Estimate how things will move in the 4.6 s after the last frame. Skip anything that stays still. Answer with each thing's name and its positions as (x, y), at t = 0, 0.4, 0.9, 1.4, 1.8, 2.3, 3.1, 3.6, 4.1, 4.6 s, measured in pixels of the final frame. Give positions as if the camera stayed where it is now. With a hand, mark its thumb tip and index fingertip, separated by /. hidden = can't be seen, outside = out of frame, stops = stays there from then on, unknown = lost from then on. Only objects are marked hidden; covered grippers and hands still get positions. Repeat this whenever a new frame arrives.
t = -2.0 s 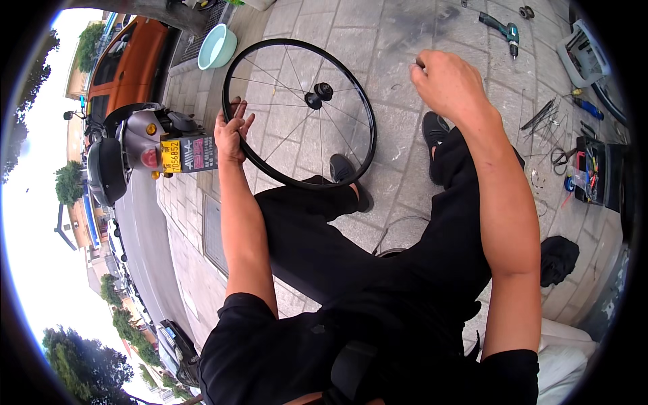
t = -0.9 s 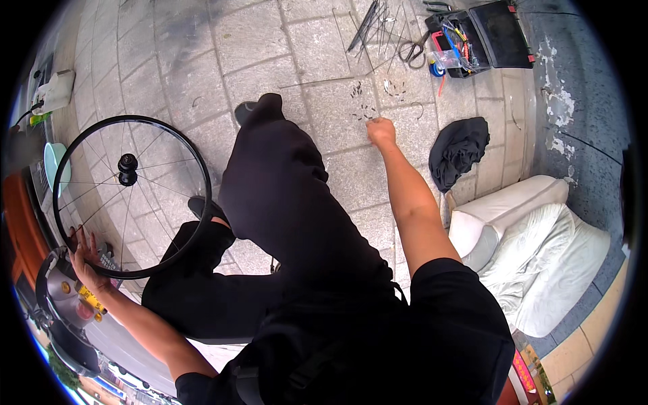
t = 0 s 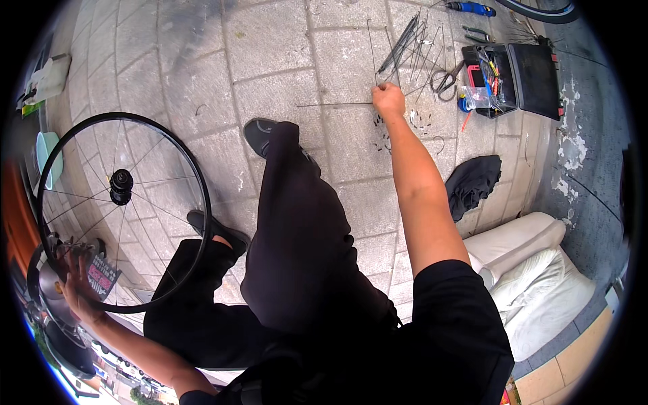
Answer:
black bicycle wheel: (122, 194) (122, 196) (122, 190) (117, 199) (115, 215) (125, 242) (136, 272) (139, 252) stops
thin black wheel spoke: hidden hidden hidden (388, 56) (379, 42) (71, 188) (77, 299) (87, 280) (80, 270) (83, 256)
left hand: (65, 274)/(56, 255) (66, 280)/(58, 259) (65, 279)/(56, 257) (72, 274)/(60, 253) (81, 270)/(66, 252) (96, 277)/(83, 264) (86, 312)/(74, 314) (99, 318)/(94, 300) (88, 293)/(89, 287) (92, 267)/(93, 262)
right hand: (375, 88)/(380, 89) (371, 88)/(380, 90) (376, 79)/(389, 74) (371, 84)/(381, 85) (339, 76)/(335, 75) (74, 205)/(81, 197) (69, 263)/(64, 250) (69, 237)/(66, 232) (71, 242)/(66, 236) (71, 243)/(55, 234)

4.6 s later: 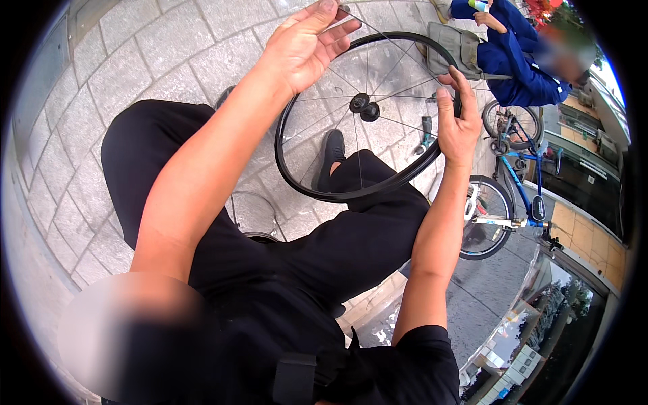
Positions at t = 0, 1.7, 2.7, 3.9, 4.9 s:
thin black wheel spoke: (390, 39) (325, 75) stops
left hand: (329, 3)/(334, 8) (280, 46)/(280, 49) (286, 44)/(284, 48) (284, 45)/(283, 48) (284, 49)/(280, 53)

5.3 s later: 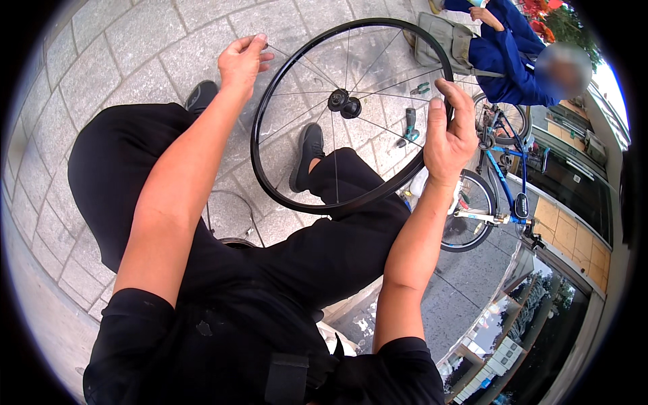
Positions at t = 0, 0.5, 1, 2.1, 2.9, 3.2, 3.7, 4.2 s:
thin black wheel spoke: (304, 68) (303, 67) (308, 70) (379, 123) (352, 86) (356, 89) (367, 95) (375, 115)
left hand: (264, 35)/(261, 39) (261, 34)/(259, 39) (276, 42)/(273, 50) (422, 124)/(413, 38) (423, 107)/(415, 33) (419, 103)/(414, 29) (427, 107)/(418, 31) (438, 104)/(422, 31)
right hand: (435, 99)/(441, 85) (430, 100)/(437, 85) (423, 94)/(430, 76) (458, 89)/(473, 69) (361, 93)/(363, 93) (360, 90)/(363, 90) (386, 111)/(387, 109) (394, 137)/(386, 130)

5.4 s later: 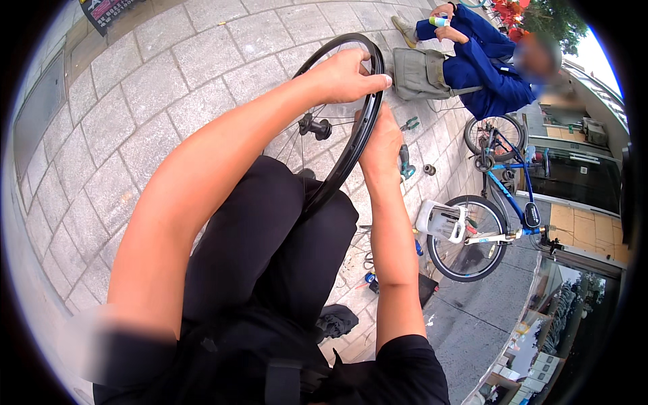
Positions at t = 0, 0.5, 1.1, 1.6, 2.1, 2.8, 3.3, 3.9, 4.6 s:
black bicycle wheel: (315, 128) (320, 129) (316, 123) (322, 131) (325, 136) (313, 159) (322, 163) (312, 149) (340, 150)
thin black wheel spoke: (344, 123) (341, 124) (332, 118) (340, 146) (342, 143) hidden hidden hidden hidden
left hand: (389, 82)/(367, 64) (393, 86)/(368, 66) (343, 126)/(354, 108) (327, 154)/(334, 153) (335, 147)/(341, 140) (332, 141)/(332, 142) (295, 141)/(305, 137) (291, 115)/(300, 113) (307, 148)/(319, 138)
right hand: (363, 118)/(370, 113) (351, 118)/(355, 110) (340, 130)/(335, 113) (376, 153)/(366, 138) (372, 138)/(361, 133) (356, 113)/(341, 125) (396, 199)/(388, 202) (325, 248)/(322, 249) (323, 242)/(322, 247)

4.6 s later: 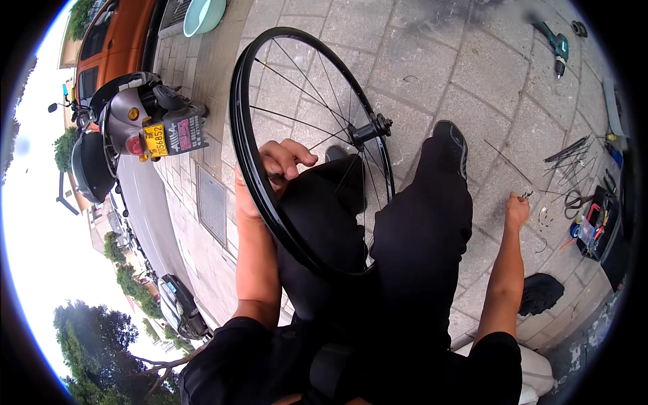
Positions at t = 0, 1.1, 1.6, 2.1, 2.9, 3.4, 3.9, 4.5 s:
black bicycle wheel: (349, 138) (334, 164) (319, 172) (318, 171) (323, 171) stops
left hand: (276, 190)/(279, 171) (335, 150)/(350, 135) (338, 156)/(357, 137) (334, 163)/(354, 140) (338, 162)/(361, 138) (344, 162)/(363, 137) (338, 161)/(359, 140) (336, 162)/(358, 138)
right hand: (513, 193)/(516, 198) (311, 161)/(314, 144) (325, 163)/(325, 145) (327, 171)/(327, 146) (341, 163)/(338, 147) (336, 169)/(333, 151) (340, 170)/(333, 154) (336, 172)/(338, 154)

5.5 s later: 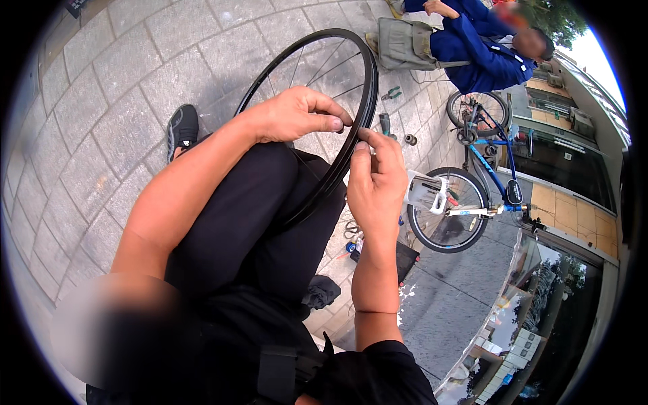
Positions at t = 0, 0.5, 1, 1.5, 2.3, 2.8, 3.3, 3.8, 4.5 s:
black bicycle wheel: (304, 124) (300, 119) (276, 116) (274, 114) stops
left hand: (340, 126)/(348, 123) (342, 126)/(349, 124) (352, 135)/(360, 132) (354, 133)/(362, 130) (356, 132)/(362, 130) (354, 132)/(360, 129) (348, 130)/(358, 129) (347, 131)/(359, 130) (349, 130)/(353, 128)

